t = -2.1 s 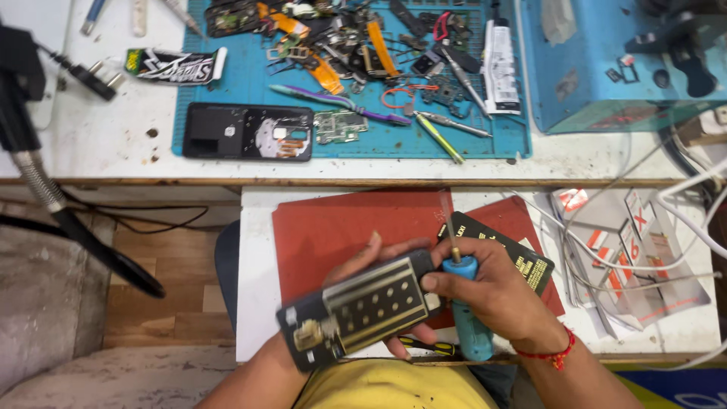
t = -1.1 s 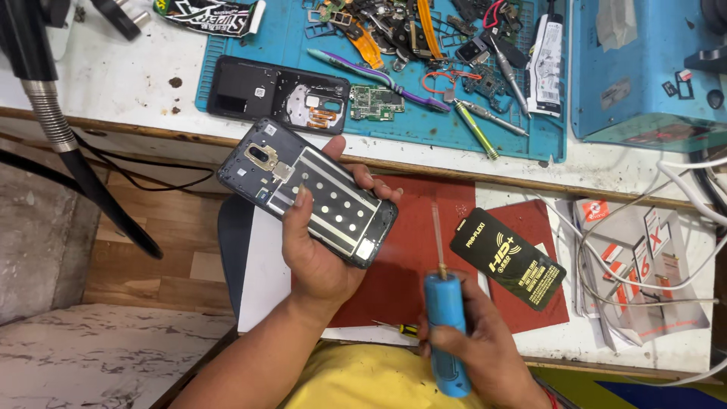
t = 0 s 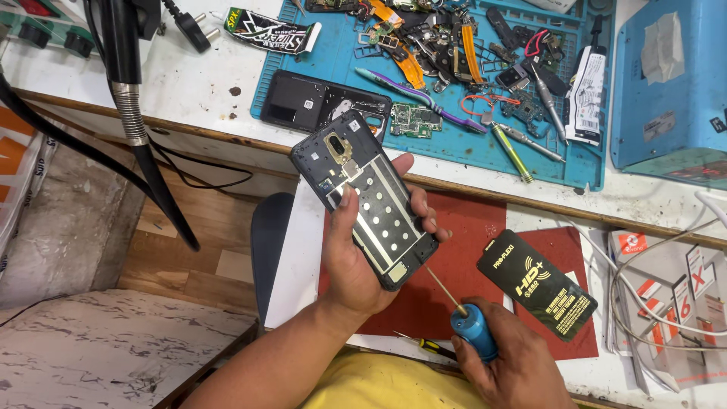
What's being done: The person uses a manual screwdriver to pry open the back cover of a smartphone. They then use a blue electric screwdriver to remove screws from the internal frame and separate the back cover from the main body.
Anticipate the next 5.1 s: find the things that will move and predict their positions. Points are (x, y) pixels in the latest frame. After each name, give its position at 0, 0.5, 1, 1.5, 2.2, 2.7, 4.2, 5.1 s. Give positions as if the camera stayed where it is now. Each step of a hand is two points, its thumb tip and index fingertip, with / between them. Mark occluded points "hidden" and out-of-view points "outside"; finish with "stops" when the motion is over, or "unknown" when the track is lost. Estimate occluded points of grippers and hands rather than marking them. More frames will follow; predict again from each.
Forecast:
black smartphone with exposed back: (365, 199) (362, 199) (363, 202) (365, 204) (357, 205) (357, 209) (367, 215) (399, 250)
blue electric screwdriver: (474, 333) (470, 341) (465, 348) (473, 333) (456, 353) (455, 353) (477, 342) (504, 317)
left hand: (342, 189)/(405, 159) (339, 192)/(404, 158) (337, 194)/(407, 163) (328, 193)/(407, 164) (317, 201)/(396, 160) (311, 209)/(390, 167) (309, 208)/(412, 189) (391, 239)/(444, 245)
right hand: (460, 341)/(468, 301) (456, 350)/(463, 311) (453, 359)/(456, 314) (460, 345)/(469, 308) (440, 362)/(450, 326) (440, 365)/(448, 321) (460, 346)/(472, 313) (493, 326)/(495, 287)

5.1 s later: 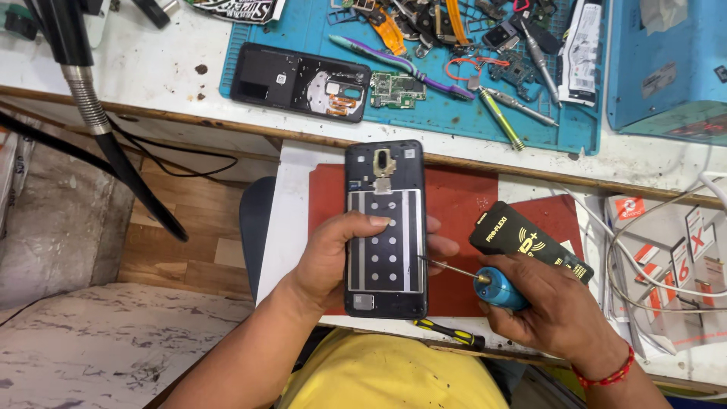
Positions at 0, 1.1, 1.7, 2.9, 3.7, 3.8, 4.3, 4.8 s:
black smartphone with exposed back: (385, 229) (405, 254) (449, 247) (461, 258) (454, 254) (454, 253) (453, 266) (442, 278)
blue electric screwdriver: (500, 290) (503, 299) (502, 277) (505, 275) (485, 287) (488, 283) (503, 280) (515, 276)
left hand: (375, 218)/(432, 221) (402, 260)/(441, 228) (397, 204)/(474, 205) (418, 222)/(483, 218) (411, 218)/(478, 207) (411, 217)/(480, 207) (418, 220)/(485, 225) (398, 217)/(475, 242)
right hand: (489, 300)/(490, 260) (486, 308)/(494, 272) (482, 279)/(496, 251) (483, 287)/(500, 239) (468, 297)/(481, 257) (469, 295)/(485, 254) (486, 286)/(503, 244) (501, 289)/(515, 246)

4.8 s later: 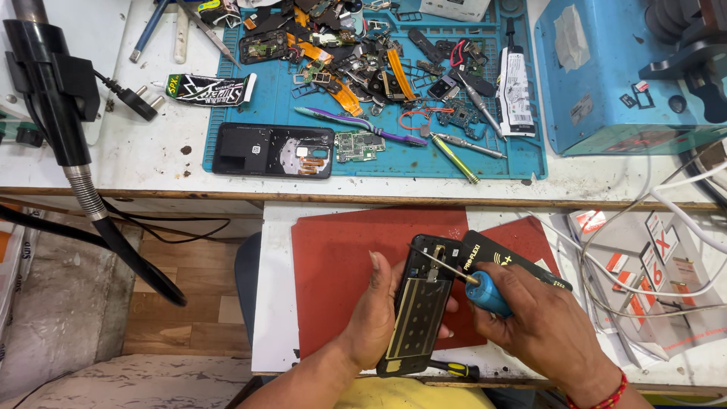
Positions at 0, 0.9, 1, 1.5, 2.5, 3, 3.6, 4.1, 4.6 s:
black smartphone with exposed back: (419, 306) (414, 307) (414, 307) (414, 302) (413, 304) (412, 303) (411, 298) (407, 282) (408, 285)
blue electric screwdriver: (487, 294) (481, 315) (479, 318) (485, 302) (476, 324) (467, 344) (461, 364) (463, 355) (473, 309)
left hand: (369, 255)/(446, 268) (351, 253)/(450, 272) (345, 249)/(451, 264) (344, 240)/(452, 261) (351, 240)/(444, 260) (347, 237)/(442, 264) (389, 241)/(441, 259) (386, 226)/(438, 235) (343, 218)/(442, 235)
right hand: (478, 308)/(482, 266) (479, 333)/(468, 283) (476, 335)/(465, 285) (477, 321)/(471, 278) (473, 341)/(464, 299) (468, 358)/(455, 314) (463, 376)/(448, 334) (464, 369)/(450, 326) (465, 329)/(457, 285)

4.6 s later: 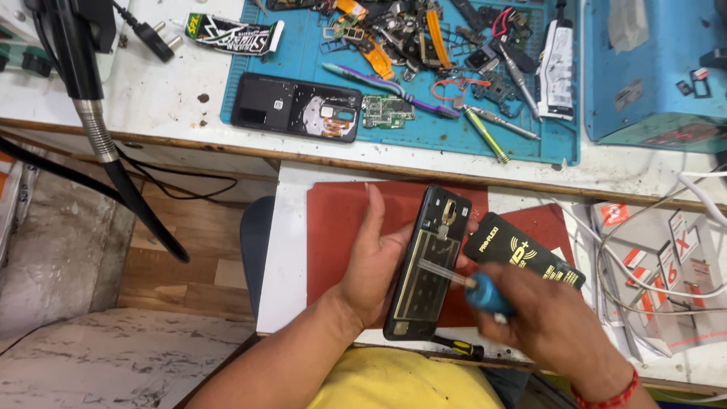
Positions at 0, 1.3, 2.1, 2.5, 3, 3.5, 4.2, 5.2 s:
black smartphone with exposed back: (427, 264) (426, 273) (426, 281) (432, 279) (432, 289) (430, 300) (403, 274) (435, 273)
blue electric screwdriver: (488, 295) (498, 303) (508, 265) (515, 283) (514, 284) (514, 282) (551, 277) (581, 279)
left hand: (366, 187)/(468, 216) (373, 199)/(461, 226) (376, 206)/(468, 230) (433, 241)/(468, 238) (439, 251)/(463, 249) (443, 263)/(464, 265) (416, 229)/(430, 233) (381, 220)/(415, 210)
right hand: (477, 314)/(475, 269) (492, 321)/(484, 274) (490, 284)/(506, 239) (495, 293)/(511, 255) (496, 301)/(512, 257) (500, 296)/(510, 251) (531, 286)/(549, 254) (463, 293)/(448, 274)

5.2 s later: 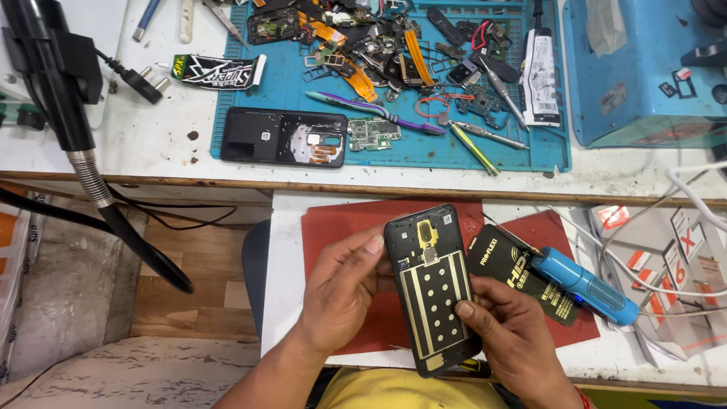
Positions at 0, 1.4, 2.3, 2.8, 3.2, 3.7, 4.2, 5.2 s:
black smartphone with exposed back: (433, 290) (418, 259) (408, 247) (404, 245) (407, 247) (405, 245) (410, 253) (415, 330)
left hand: (373, 243)/(408, 229) (347, 220)/(372, 208) (333, 230)/(354, 218) (330, 223)/(354, 211) (335, 221)/(359, 210) (335, 221)/(358, 207) (339, 220)/(363, 208) (413, 367)/(422, 278)
right hand: (464, 307)/(448, 287) (476, 332)/(470, 265) (462, 310)/(466, 253) (492, 294)/(468, 257) (493, 293)/(467, 258) (488, 299)/(467, 260) (489, 306)/(466, 267) (478, 321)/(465, 313)

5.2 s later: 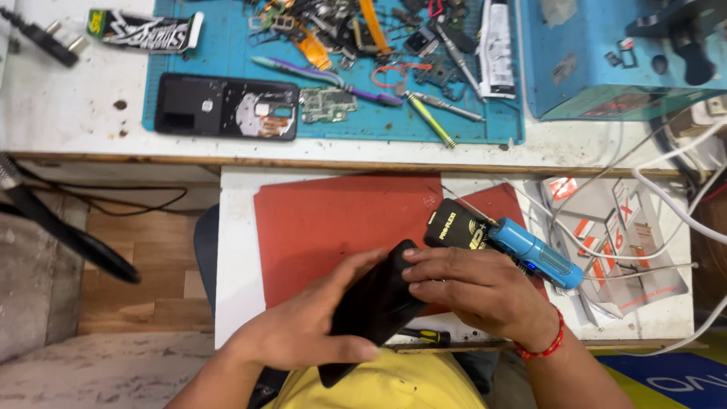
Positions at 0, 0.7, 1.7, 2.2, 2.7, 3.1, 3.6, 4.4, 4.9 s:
black smartphone with exposed back: (373, 309) (371, 260) (401, 263) (411, 286) (411, 296) (417, 309) (410, 287) (402, 269) (388, 259)
left hand: (371, 347)/(379, 256) (390, 269)/(362, 215) (432, 289)/(398, 222) (444, 317)/(417, 240) (442, 336)/(424, 247) (445, 360)/(435, 260) (430, 288)/(442, 234) (401, 244)/(401, 237) (414, 284)/(370, 231)
right hand: (435, 296)/(423, 289) (413, 295)/(410, 279) (447, 286)/(424, 245) (454, 307)/(424, 245) (455, 290)/(437, 268) (469, 304)/(435, 263) (463, 296)/(446, 274) (448, 279)/(435, 264) (437, 287)/(412, 264)

